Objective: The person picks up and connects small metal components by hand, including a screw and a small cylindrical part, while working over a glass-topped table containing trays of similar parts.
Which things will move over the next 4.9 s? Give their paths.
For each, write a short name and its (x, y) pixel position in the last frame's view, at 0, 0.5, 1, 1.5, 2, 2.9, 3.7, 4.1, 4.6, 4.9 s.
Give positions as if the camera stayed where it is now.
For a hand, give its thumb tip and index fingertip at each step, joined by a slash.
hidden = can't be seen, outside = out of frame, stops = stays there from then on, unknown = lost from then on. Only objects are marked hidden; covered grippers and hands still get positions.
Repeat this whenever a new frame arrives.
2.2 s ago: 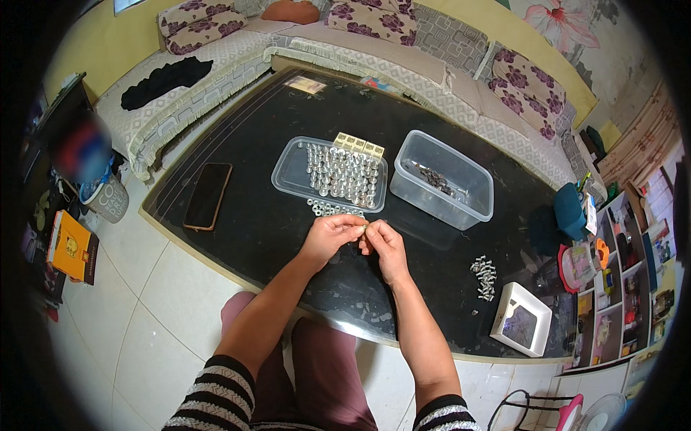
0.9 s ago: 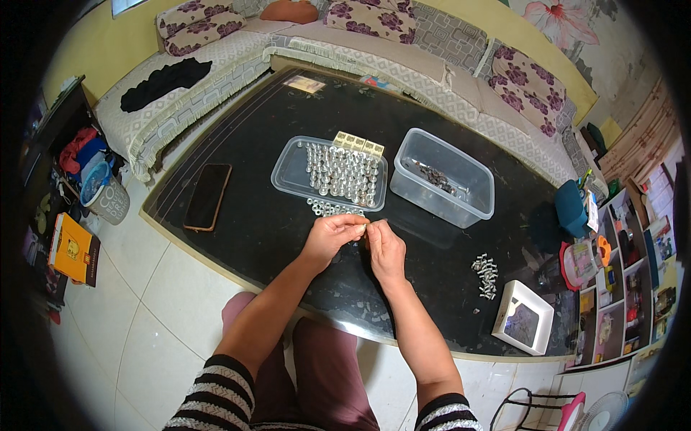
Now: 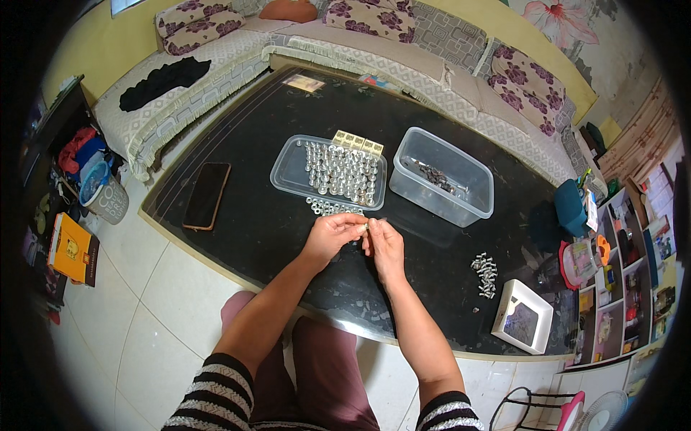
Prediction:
right hand: (373, 220)/(364, 236) (375, 222)/(373, 216) (370, 226)/(369, 218) (370, 226)/(373, 222) (369, 227)/(369, 225) (367, 231)/(371, 228) (369, 224)/(372, 227) (372, 223)/(373, 232) (374, 221)/(369, 241) (375, 220)/(371, 236)

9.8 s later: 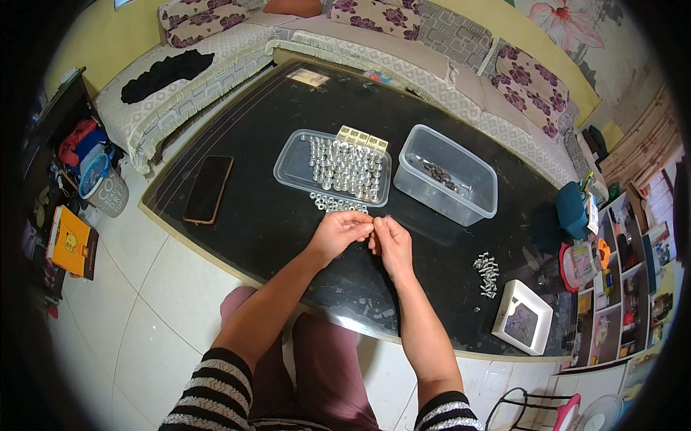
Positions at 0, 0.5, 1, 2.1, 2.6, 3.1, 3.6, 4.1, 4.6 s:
small silver screw: (374, 222) (375, 223) (376, 223) (374, 223) (374, 225) (373, 222) (314, 172) (310, 167) hidden
small silver nut: (371, 224) (373, 224) (373, 224) (372, 224) (373, 226) (372, 222) (313, 173) (310, 169) hidden
left hand: (369, 226)/(374, 223) (369, 226)/(375, 223) (370, 228)/(374, 223) (370, 227)/(374, 224) (370, 228)/(375, 225) (368, 224)/(372, 220) (314, 176)/(313, 169) (307, 171)/(307, 163) (348, 220)/(350, 208)
right hand: (381, 216)/(374, 235) (382, 215)/(374, 236) (380, 217)/(374, 238) (381, 216)/(374, 237) (378, 218)/(373, 243) (383, 217)/(380, 235) (374, 220)/(376, 236) (372, 220)/(373, 237) (366, 217)/(367, 230)

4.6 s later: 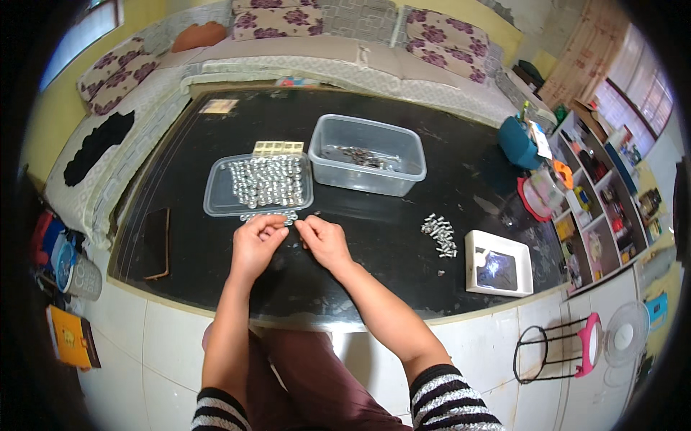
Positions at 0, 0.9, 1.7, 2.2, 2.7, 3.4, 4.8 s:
small silver screw: hidden (425, 227) (368, 223) (316, 222) (312, 225) (310, 218) (314, 222)
small silver nut: (243, 218) (243, 218) (243, 218) (243, 218) (243, 218) (303, 219) (306, 224)
left hand: (283, 231)/(281, 220) (299, 236)/(299, 227) (240, 228)/(236, 218) (246, 221)/(244, 217) (244, 220)/(242, 216) (302, 222)/(306, 215) (308, 225)/(311, 217)
right hand: (300, 223)/(307, 235) (430, 227)/(430, 220) (371, 226)/(373, 221) (318, 229)/(319, 223) (314, 230)/(314, 225) (313, 218)/(314, 215) (318, 213)/(317, 230)

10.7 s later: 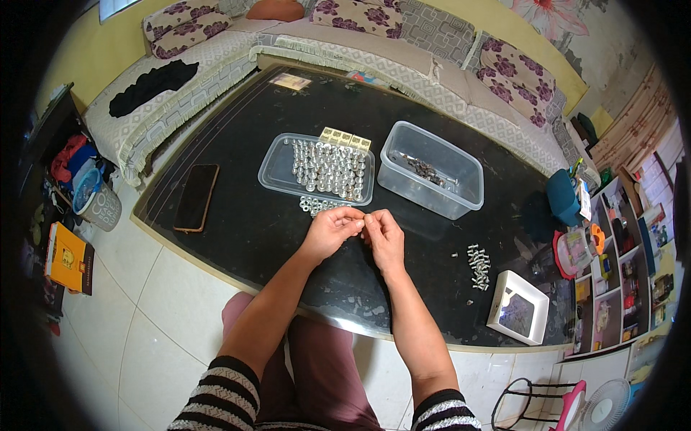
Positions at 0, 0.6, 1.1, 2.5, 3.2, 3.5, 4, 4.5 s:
small silver screw: (365, 220) (363, 219) (367, 222) (366, 220) (368, 225) (339, 209) (291, 175) (293, 176)
small silver nut: (362, 222) (360, 220) (365, 223) (363, 221) (367, 226) (338, 210) (290, 176) (293, 178)

